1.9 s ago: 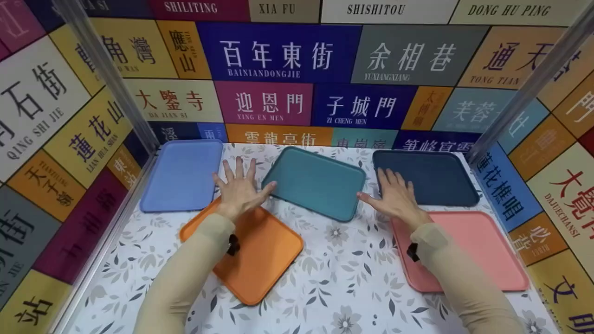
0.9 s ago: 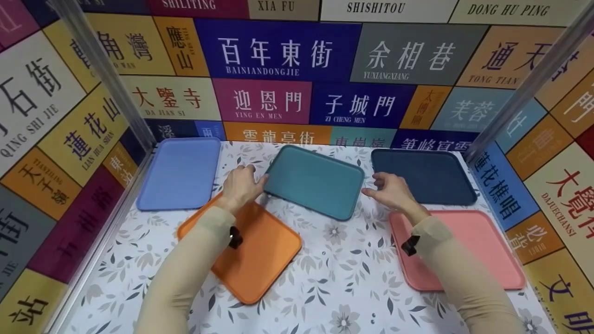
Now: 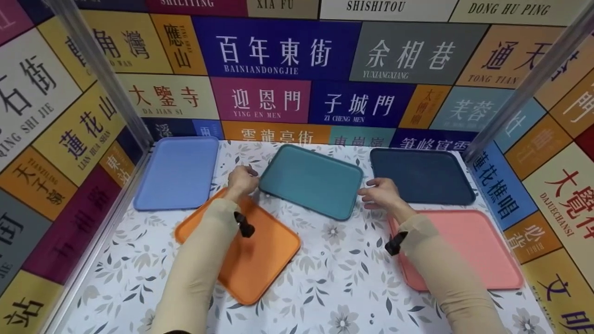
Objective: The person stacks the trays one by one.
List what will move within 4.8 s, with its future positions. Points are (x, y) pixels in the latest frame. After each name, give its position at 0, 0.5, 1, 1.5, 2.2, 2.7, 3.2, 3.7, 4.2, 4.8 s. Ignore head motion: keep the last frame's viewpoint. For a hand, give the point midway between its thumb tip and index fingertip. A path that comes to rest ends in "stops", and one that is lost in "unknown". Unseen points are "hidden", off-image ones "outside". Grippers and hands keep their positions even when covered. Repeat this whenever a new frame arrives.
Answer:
teal tray: (311, 181) (312, 181) (312, 181) (311, 180) (313, 173) (312, 169) (312, 165) (310, 166) (308, 170) (318, 181)
left hand: (264, 173) (266, 172) (267, 174) (268, 173) (270, 164) (267, 165) (288, 172) (289, 174) (281, 172) (286, 175)

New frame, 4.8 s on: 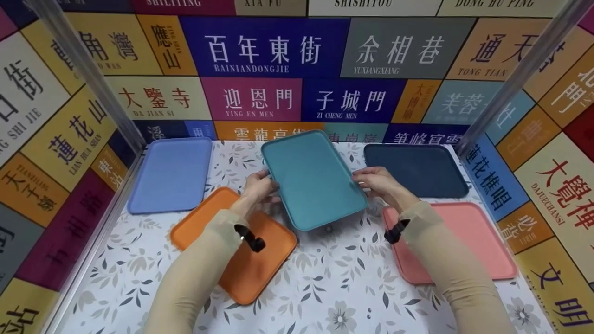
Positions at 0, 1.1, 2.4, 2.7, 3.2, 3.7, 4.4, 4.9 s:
left hand: (280, 173) (281, 168) (282, 172) (283, 173) (283, 176) (278, 177) (237, 178) (208, 194)
right hand: (356, 173) (351, 177) (352, 181) (352, 180) (351, 184) (343, 183) (320, 201) (310, 214)

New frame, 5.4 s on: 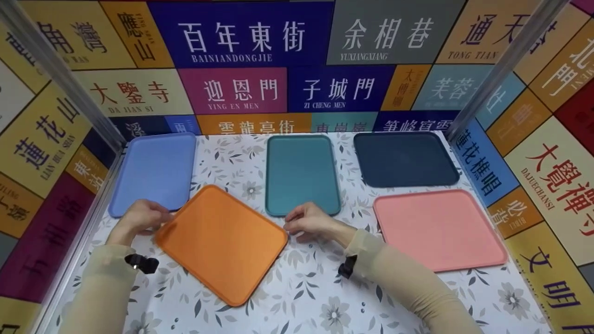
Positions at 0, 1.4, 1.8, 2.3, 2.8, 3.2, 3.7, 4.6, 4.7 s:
orange tray: (222, 243) (220, 246) (222, 242) (225, 243) (231, 219) (244, 196) (257, 195) (290, 173) (293, 171)
left hand: (177, 212) (175, 215) (176, 204) (185, 192) (194, 182) (209, 182) (222, 181) (259, 158) (263, 157)
right hand: (290, 221) (286, 230) (286, 225) (279, 229) (283, 214) (292, 201) (300, 188) (330, 161) (333, 160)

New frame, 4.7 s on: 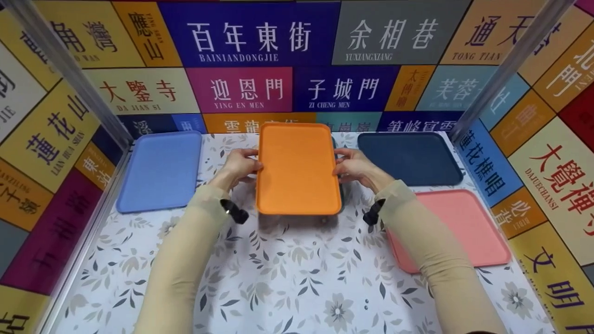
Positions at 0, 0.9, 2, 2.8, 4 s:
left hand: (268, 155) (279, 164) (276, 165) (281, 170) (359, 198)
right hand: (337, 159) (343, 164) (344, 165) (347, 170) (424, 181)

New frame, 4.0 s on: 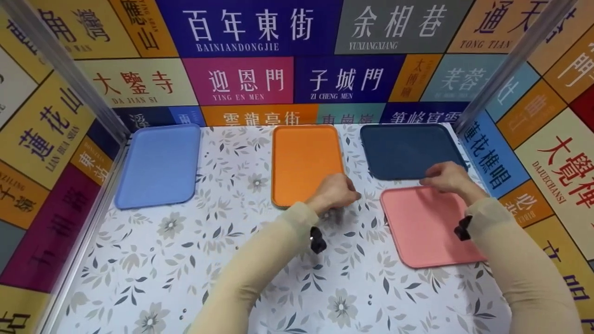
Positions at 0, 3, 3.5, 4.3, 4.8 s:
pink tray: (436, 225) (416, 194) (391, 184) (347, 171) (332, 157)
left hand: (362, 192) (375, 184) (345, 173) (301, 167) (292, 164)
right hand: (428, 174) (470, 181) (446, 169) (405, 155) (394, 157)

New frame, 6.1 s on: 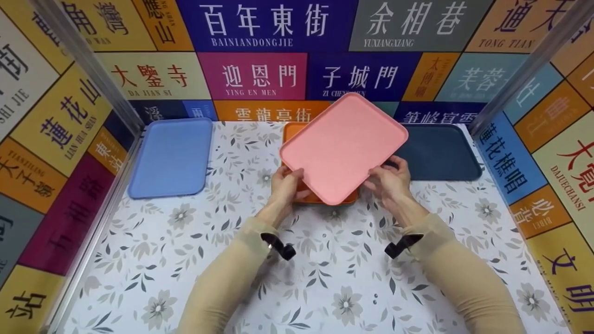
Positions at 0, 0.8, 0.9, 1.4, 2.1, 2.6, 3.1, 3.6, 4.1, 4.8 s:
pink tray: (343, 147) (322, 167) (323, 166) (326, 155) (321, 159) stops
left hand: (306, 163) (296, 147) (296, 148) (294, 144) (290, 154) (289, 155) (288, 154) (289, 155) (288, 155) (270, 152)
right hand: (382, 159) (369, 162) (369, 159) (367, 143) (359, 146) (358, 150) (356, 151) (358, 152) (357, 152) (347, 147)

